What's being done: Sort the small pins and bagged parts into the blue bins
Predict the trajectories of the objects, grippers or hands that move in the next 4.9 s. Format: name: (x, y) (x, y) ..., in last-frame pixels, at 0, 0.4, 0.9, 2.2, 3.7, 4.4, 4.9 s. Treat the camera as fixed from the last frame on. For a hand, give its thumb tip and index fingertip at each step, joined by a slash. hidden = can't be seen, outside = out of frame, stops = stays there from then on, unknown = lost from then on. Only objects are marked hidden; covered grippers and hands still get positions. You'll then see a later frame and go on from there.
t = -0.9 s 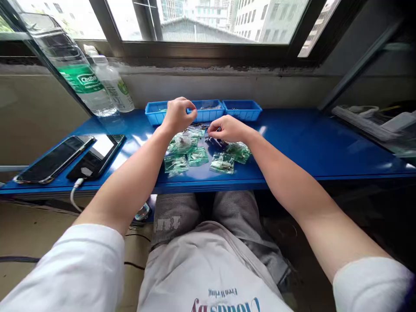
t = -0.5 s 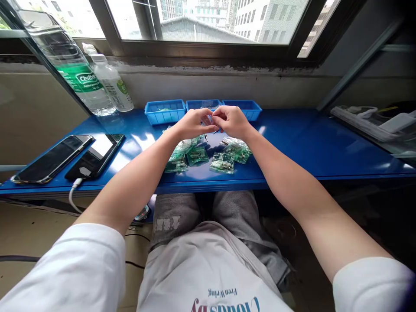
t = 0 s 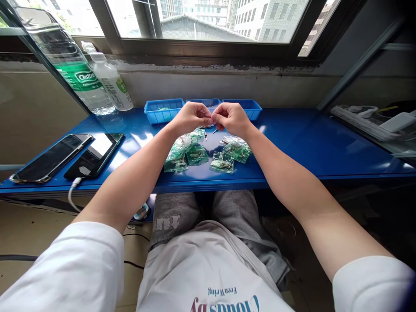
small clear plastic bag: (211, 119) (211, 115) (213, 105) (210, 106) hidden hidden hidden
left hand: (217, 124)/(209, 120) (214, 123)/(209, 119) (213, 114)/(210, 112) (203, 116)/(204, 113) (205, 136)/(209, 130) (206, 136)/(210, 132) (210, 124)/(207, 114)
right hand: (205, 116)/(213, 120) (205, 118)/(213, 118) (207, 111)/(211, 103) (205, 125)/(211, 107) (208, 133)/(203, 126) (211, 131)/(209, 130) (212, 116)/(207, 119)

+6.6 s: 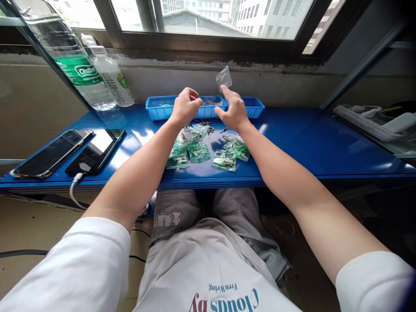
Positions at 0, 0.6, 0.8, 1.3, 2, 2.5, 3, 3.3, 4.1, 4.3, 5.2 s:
small clear plastic bag: (224, 78) (213, 101) (211, 102) hidden hidden hidden hidden hidden hidden hidden hidden
small metal pin: hidden hidden hidden hidden hidden (212, 125) (211, 120) (212, 108) (245, 100) (243, 102) hidden
left hand: (200, 103)/(200, 96) (205, 116)/(207, 114) (205, 117)/(207, 114) (211, 133)/(208, 130) (209, 134)/(210, 134) (215, 131)/(213, 128) (210, 119)/(210, 122) (207, 109)/(208, 113) (213, 135)/(214, 133) (212, 137)/(213, 136) (213, 140)/(214, 140)
right hand: (215, 107)/(216, 87) (207, 122)/(211, 100) (206, 124)/(209, 102) (211, 124)/(207, 116) (213, 133)/(210, 134) (213, 129)/(211, 132) (211, 122)/(211, 125) (206, 117)/(209, 111) (247, 98)/(244, 98) (246, 101)/(242, 100) (233, 95)/(231, 95)

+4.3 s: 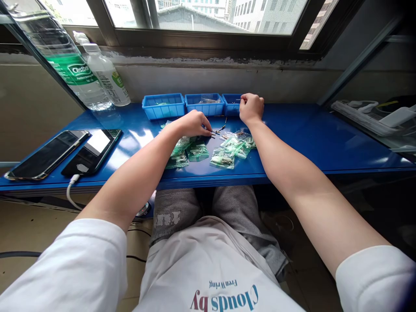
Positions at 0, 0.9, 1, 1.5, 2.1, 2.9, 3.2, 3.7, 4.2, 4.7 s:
small metal pin: hidden (213, 137) (213, 137) (213, 131) (210, 109) (238, 98) hidden hidden hidden hidden
small metal pin: hidden hidden hidden hidden hidden hidden hidden (211, 134) (212, 131) (211, 115)
left hand: (210, 135)/(211, 134) (211, 138)/(212, 138) (211, 138)/(212, 138) (213, 134)/(213, 135) (211, 112)/(211, 106) (216, 134)/(212, 127) (212, 133)/(211, 130) (210, 134)/(208, 134) (210, 133)/(209, 132) (211, 120)/(210, 120)
right hand: (243, 98)/(240, 98) (230, 93)/(229, 93) (228, 94)/(226, 93) (217, 100)/(217, 104) (205, 113)/(209, 113) (242, 98)/(236, 93) (238, 103)/(235, 97) (229, 103)/(231, 98) (213, 108)/(212, 109) (204, 115)/(214, 121)

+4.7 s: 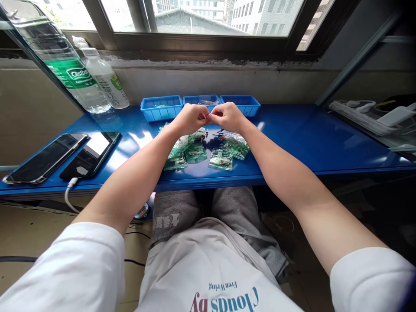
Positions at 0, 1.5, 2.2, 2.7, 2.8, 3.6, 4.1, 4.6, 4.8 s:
small metal pin: (209, 117) (237, 105) hidden hidden hidden hidden hidden hidden hidden
small metal pin: hidden hidden hidden hidden hidden (207, 124) (207, 115) (209, 111) (229, 102)
left hand: (209, 121)/(208, 121) (206, 131)/(202, 134) (207, 133)/(205, 134) (201, 130)/(204, 132) (200, 128)/(204, 129) (199, 125)/(203, 126) (209, 118)/(201, 128) (206, 116)/(203, 118) (206, 126)/(203, 123)
right hand: (202, 116)/(212, 123) (240, 101)/(238, 106) (217, 111)/(215, 113) (206, 136)/(203, 132) (206, 136)/(203, 134) (210, 125)/(208, 130) (206, 113)/(205, 116) (212, 111)/(211, 111) (231, 102)/(228, 103)

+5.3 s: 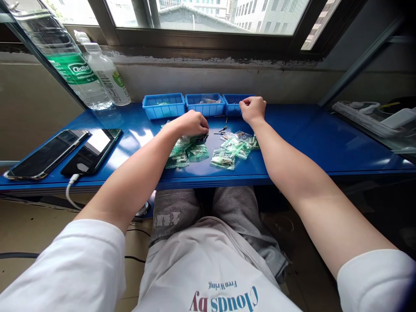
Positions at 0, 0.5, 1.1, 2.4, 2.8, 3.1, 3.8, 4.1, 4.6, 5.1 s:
small metal pin: hidden hidden hidden hidden hidden (213, 133) (212, 119) (212, 116) (213, 110) (246, 102)
left hand: (207, 131)/(208, 133) (204, 131)/(209, 129) (198, 127)/(209, 125) (202, 129)/(209, 126) (202, 129)/(209, 127) (202, 128)/(209, 127) (207, 122)/(213, 123) (211, 121)/(211, 124) (209, 112)/(211, 113) (210, 133)/(208, 129)
right hand: (241, 102)/(239, 104) (215, 119)/(213, 118) (207, 137)/(208, 134) (221, 128)/(211, 130) (216, 133)/(211, 135) (216, 134)/(213, 136) (215, 122)/(211, 124) (211, 119)/(212, 118) (208, 110)/(213, 108) (247, 100)/(248, 103)

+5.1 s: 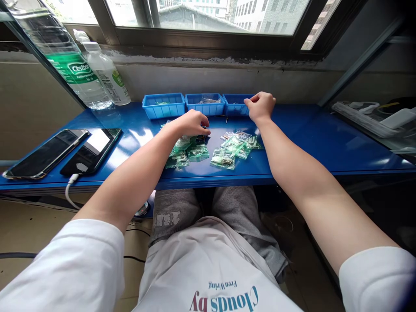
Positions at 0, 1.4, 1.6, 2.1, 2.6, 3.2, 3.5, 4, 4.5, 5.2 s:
small metal pin: hidden hidden hidden (210, 132) (212, 114) (211, 101) hidden hidden hidden hidden
left hand: (210, 133)/(208, 129) (209, 126)/(211, 127) (208, 129)/(210, 129) (204, 126)/(209, 126) (210, 116)/(208, 121) (210, 115)/(207, 110) (208, 131)/(206, 129) (206, 132)/(206, 132) (206, 131)/(208, 132) (207, 130)/(209, 131)
right hand: (247, 100)/(248, 103) (213, 134)/(209, 132) (211, 135)/(209, 133) (213, 133)/(210, 134) (210, 114)/(211, 113) (213, 111)/(213, 96) (230, 112)/(239, 92) (227, 110)/(231, 96) (209, 137)/(207, 131) (218, 129)/(210, 131)

